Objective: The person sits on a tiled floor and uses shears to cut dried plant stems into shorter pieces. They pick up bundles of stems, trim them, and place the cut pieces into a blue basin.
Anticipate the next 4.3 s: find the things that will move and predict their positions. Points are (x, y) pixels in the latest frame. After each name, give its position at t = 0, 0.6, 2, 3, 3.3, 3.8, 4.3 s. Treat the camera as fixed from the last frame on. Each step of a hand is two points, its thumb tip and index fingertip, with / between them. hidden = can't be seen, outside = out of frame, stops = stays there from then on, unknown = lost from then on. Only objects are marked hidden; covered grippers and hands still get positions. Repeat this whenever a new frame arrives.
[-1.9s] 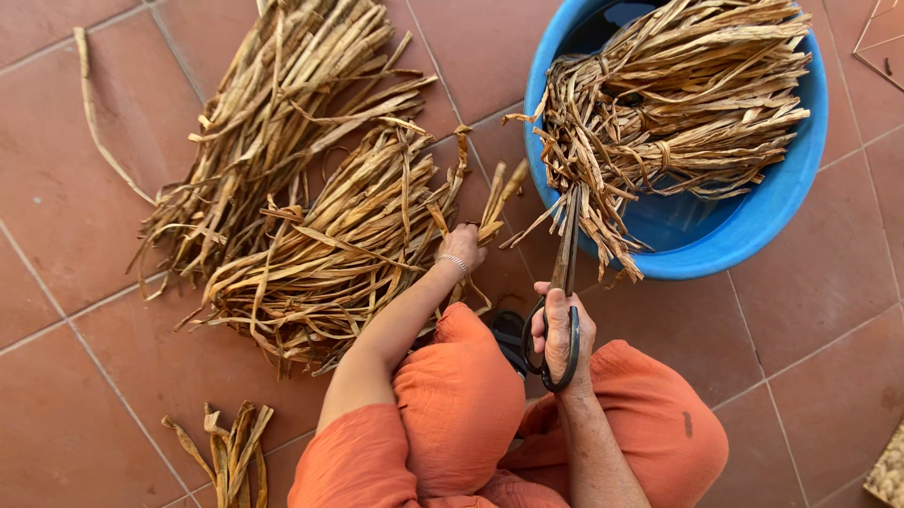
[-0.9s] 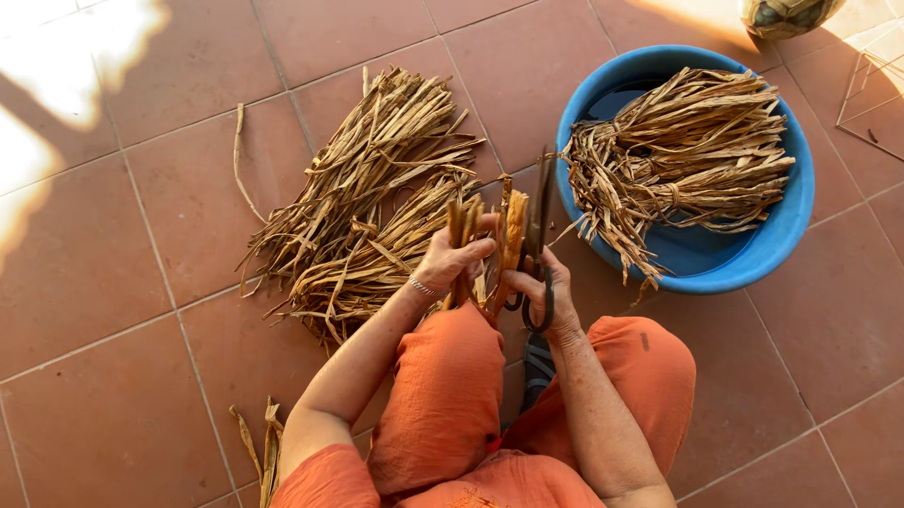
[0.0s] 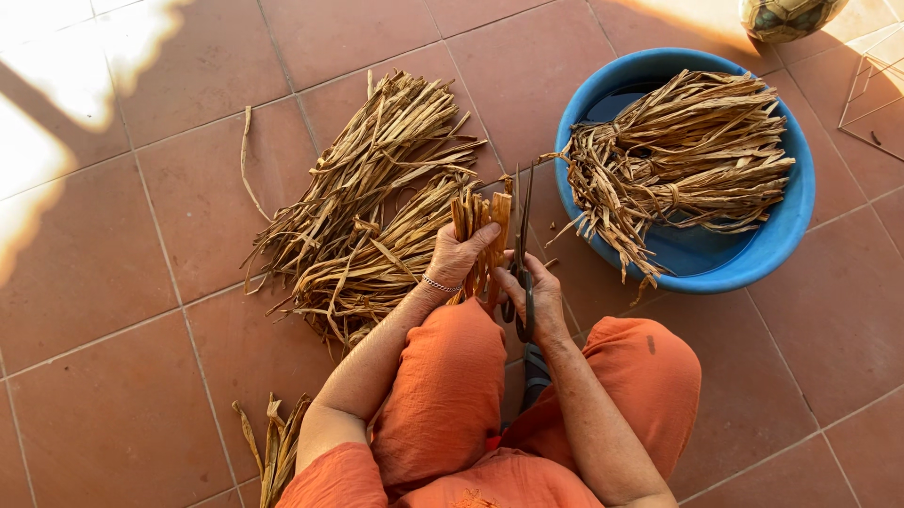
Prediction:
black metal shears: (521, 260) (527, 280) (562, 303) (528, 311) (543, 303) (560, 303) (553, 290)
bundle of dried stems: (480, 254) (474, 257) (472, 331) (482, 287) (471, 288) (444, 289) (471, 290)
left hand: (491, 226)/(494, 223) (489, 231)/(490, 226) (473, 299)/(453, 299) (498, 256)/(497, 253) (477, 248)/(479, 249) (466, 247)/(451, 249) (488, 278)/(487, 273)
right hand: (499, 272)/(503, 256) (524, 282)/(516, 273) (563, 296)/(543, 302) (522, 307)/(526, 311) (538, 301)/(535, 309) (554, 300)/(541, 307) (530, 291)/(538, 285)

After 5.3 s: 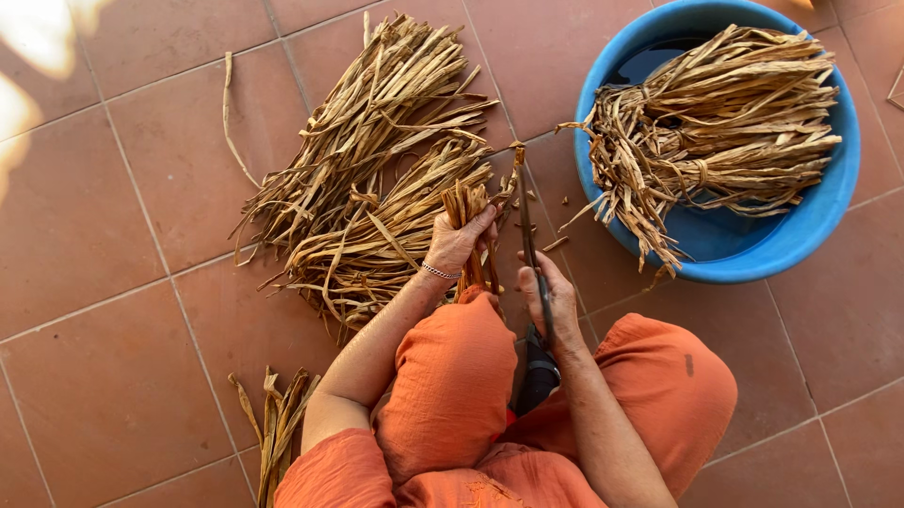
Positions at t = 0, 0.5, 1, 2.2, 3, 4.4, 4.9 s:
black metal shears: (531, 258) (519, 273) (540, 264) (541, 278) (522, 261) (482, 251) (474, 250)
bundle of dried stems: (472, 243) (469, 240) (460, 250) (456, 229) (477, 228) (233, 57) (283, 86)
left hand: (490, 210)/(495, 211) (486, 206)/(491, 211) (475, 222)/(476, 229) (477, 183)/(472, 186) (500, 207)/(499, 202) outside unknown
right hand: (519, 270)/(523, 252) (512, 277)/(515, 262) (538, 267)/(521, 270) (541, 270)/(524, 275) (515, 269)/(519, 259) (472, 265)/(490, 236) (477, 271)/(477, 234)

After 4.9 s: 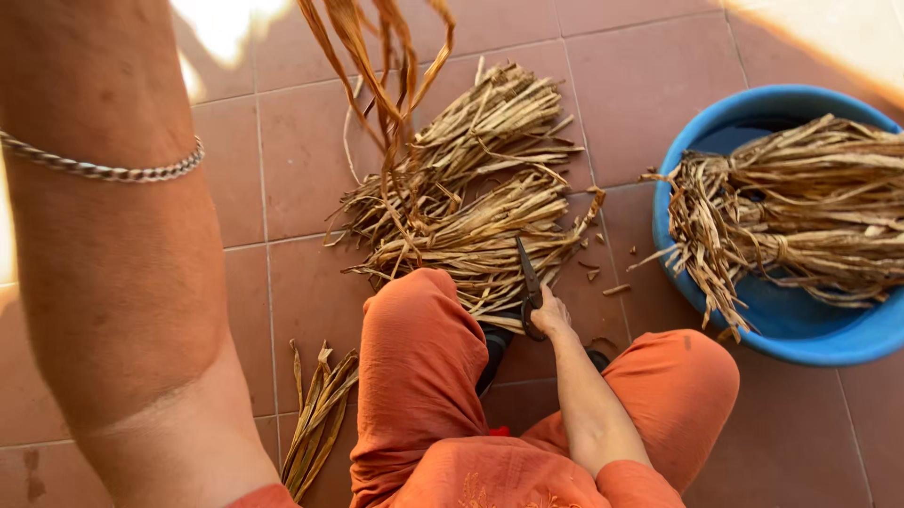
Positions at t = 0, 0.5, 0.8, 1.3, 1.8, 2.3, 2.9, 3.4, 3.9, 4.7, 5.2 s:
black metal shears: (533, 289) (533, 310) (533, 310) (533, 310) (533, 310) (533, 310) (528, 296) (558, 311) (559, 362) (559, 388) (562, 390)
bundle of dried stems: (431, 103) (463, 131) (482, 148) (393, 315) (427, 322) (406, 313) (405, 300) (403, 304) (411, 311) (415, 328) (416, 333)
right hand: (532, 310)/(538, 274) (538, 216)/(607, 105) (473, 204)/(473, 186) (488, 275)/(500, 276) (459, 296)/(472, 303) (537, 262)/(564, 231) (523, 321)/(540, 300) (562, 300)/(548, 313) (553, 377)/(559, 342) (553, 394)/(548, 357) (550, 394)/(556, 354)

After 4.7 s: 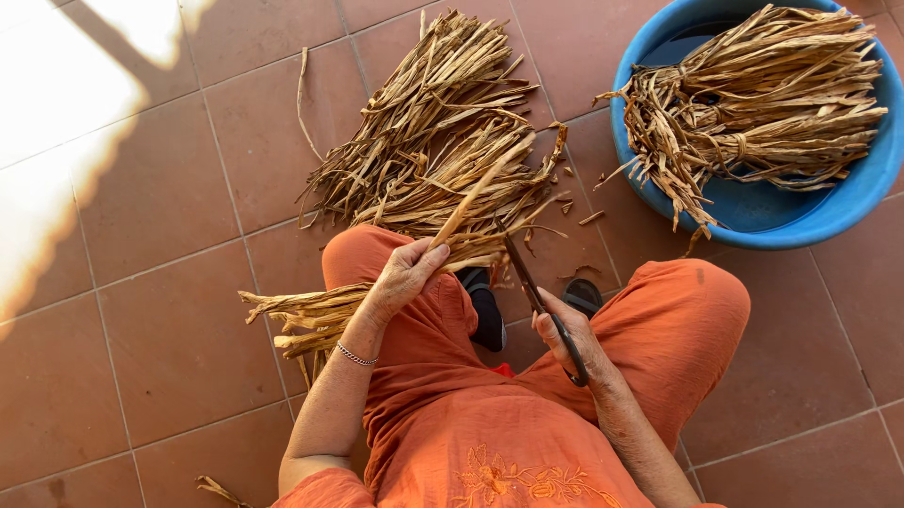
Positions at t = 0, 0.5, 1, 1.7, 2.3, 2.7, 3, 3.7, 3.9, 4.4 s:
black metal shears: (538, 302) (540, 301) (533, 307) (536, 306) (532, 307) (508, 305) (518, 302) (534, 312) (525, 301) (516, 293)
bundle of dried stems: (395, 279) (398, 284) (400, 285) (400, 287) (371, 254) (371, 254) (373, 255) (375, 241) stops
left hand: (444, 248)/(455, 254) (452, 256)/(463, 261) (457, 259)/(466, 261) (451, 261)/(463, 264) (393, 229)/(397, 241) (394, 231)/(400, 241) (399, 233)/(405, 243) (394, 216)/(398, 230) (397, 216)/(400, 228) (403, 221)/(410, 231)
right hand: (538, 316)/(531, 286) (535, 316)/(538, 282) (532, 319)/(525, 306) (543, 311)/(523, 308) (551, 305)/(512, 300) (535, 306)/(487, 303) (537, 298)/(496, 301) (535, 317)/(521, 298) (504, 324)/(531, 284) (499, 308)/(526, 297)

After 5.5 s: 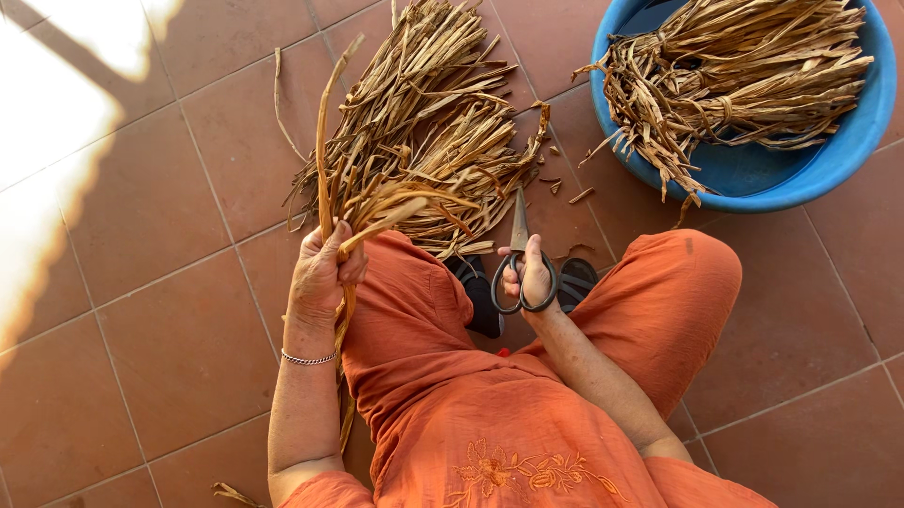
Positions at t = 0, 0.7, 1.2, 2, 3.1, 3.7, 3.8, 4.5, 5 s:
black metal shears: (521, 254) (541, 232) (569, 212) (561, 239) (546, 248) (538, 257) (539, 257) (543, 261) (550, 264)
bundle of dried stems: (333, 251) (136, 296) (285, 428) (313, 391) stops
small bunch of dried stems: hidden hidden hidden hidden (508, 237) (512, 212) (514, 213) (519, 221) (503, 212)
left hand: (338, 222)/(352, 242) (178, 256)/(199, 261) (237, 502)/(252, 477) (259, 370)/(262, 371) (520, 239)/(512, 235) (517, 199)/(521, 202) (520, 199)/(521, 205) (528, 205)/(528, 213) (511, 202)/(512, 206)
right hand: (540, 238)/(502, 252) (557, 207)/(521, 228) (583, 174)/(548, 199) (544, 227)/(549, 238) (525, 236)/(552, 243) (536, 267)/(546, 242) (537, 270)/(550, 243) (532, 274)/(552, 250) (550, 263)/(539, 265)

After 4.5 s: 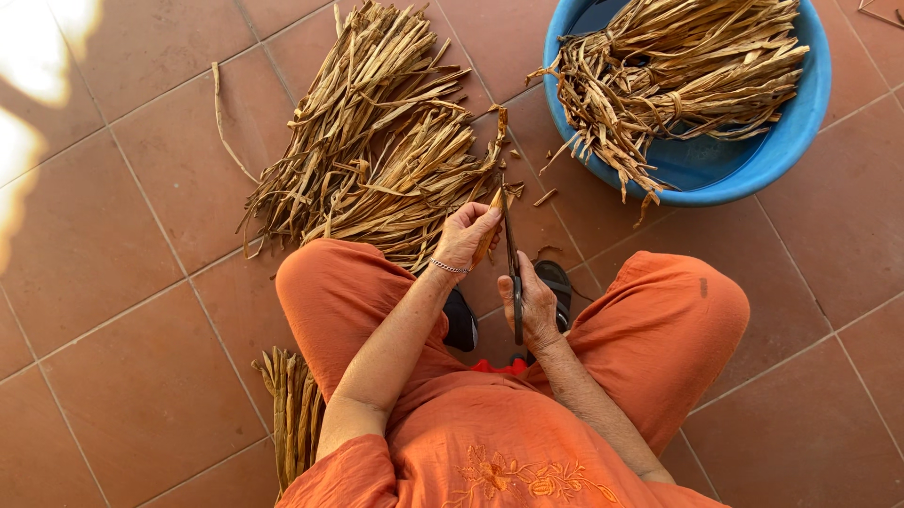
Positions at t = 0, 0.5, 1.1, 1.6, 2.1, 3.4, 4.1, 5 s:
black metal shears: (513, 264) (520, 266) (507, 276) (514, 268) (513, 254) (514, 253) (511, 257) (532, 253)
small bunch of dried stems: (486, 226) (469, 217) (434, 200) (458, 194) (455, 186) (461, 190) (456, 192) (325, 221)
left hand: (494, 209)/(494, 217) (477, 207)/(478, 210) (452, 194)/(447, 190) (473, 198)/(470, 182) (476, 180)/(466, 180) (489, 186)/(491, 185) (483, 189)/(486, 190) (364, 192)/(344, 179)
right hand: (502, 278)/(521, 251) (520, 265)/(510, 267) (496, 260)/(497, 280) (503, 261)/(501, 279) (514, 250)/(501, 251) (515, 263)/(514, 241) (514, 268)/(505, 249) (542, 251)/(514, 252)

